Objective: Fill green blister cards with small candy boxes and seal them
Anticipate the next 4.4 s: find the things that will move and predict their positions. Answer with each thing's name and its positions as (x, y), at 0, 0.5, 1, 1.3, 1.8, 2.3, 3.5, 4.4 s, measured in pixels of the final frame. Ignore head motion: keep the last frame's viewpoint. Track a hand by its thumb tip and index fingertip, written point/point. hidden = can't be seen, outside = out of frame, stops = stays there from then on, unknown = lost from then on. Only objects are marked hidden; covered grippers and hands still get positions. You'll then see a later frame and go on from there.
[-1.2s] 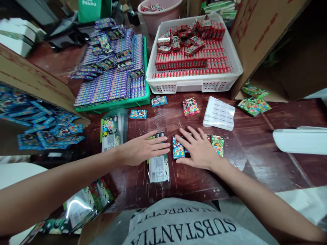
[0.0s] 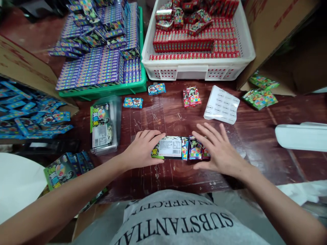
green blister card: (166, 148) (168, 146) (171, 147) (171, 147) (174, 144) (175, 142) (172, 142) (175, 161)
red candy box: (205, 152) (204, 155) (198, 150) (197, 148) (191, 143) hidden hidden hidden
green candy box: hidden hidden hidden (210, 146) (205, 141) (198, 136) hidden hidden
left hand: (162, 161)/(167, 135) (164, 160)/(168, 134) (168, 161)/(170, 135) (167, 160)/(171, 135) (170, 160)/(172, 134) (173, 156)/(173, 132) (181, 147)/(165, 123) (167, 135)/(167, 128)
right hand: (193, 167)/(191, 134) (197, 164)/(189, 145) (192, 161)/(186, 140) (201, 161)/(192, 139) (204, 162)/(194, 133) (197, 153)/(190, 127) (186, 128)/(183, 124) (186, 141)/(185, 126)

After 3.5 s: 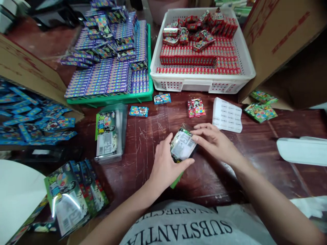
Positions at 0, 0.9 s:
green blister card: (180, 153) (183, 173)
left hand: (188, 158)/(173, 134) (175, 146)/(175, 139)
right hand: (194, 140)/(190, 135) (194, 152)/(193, 138)

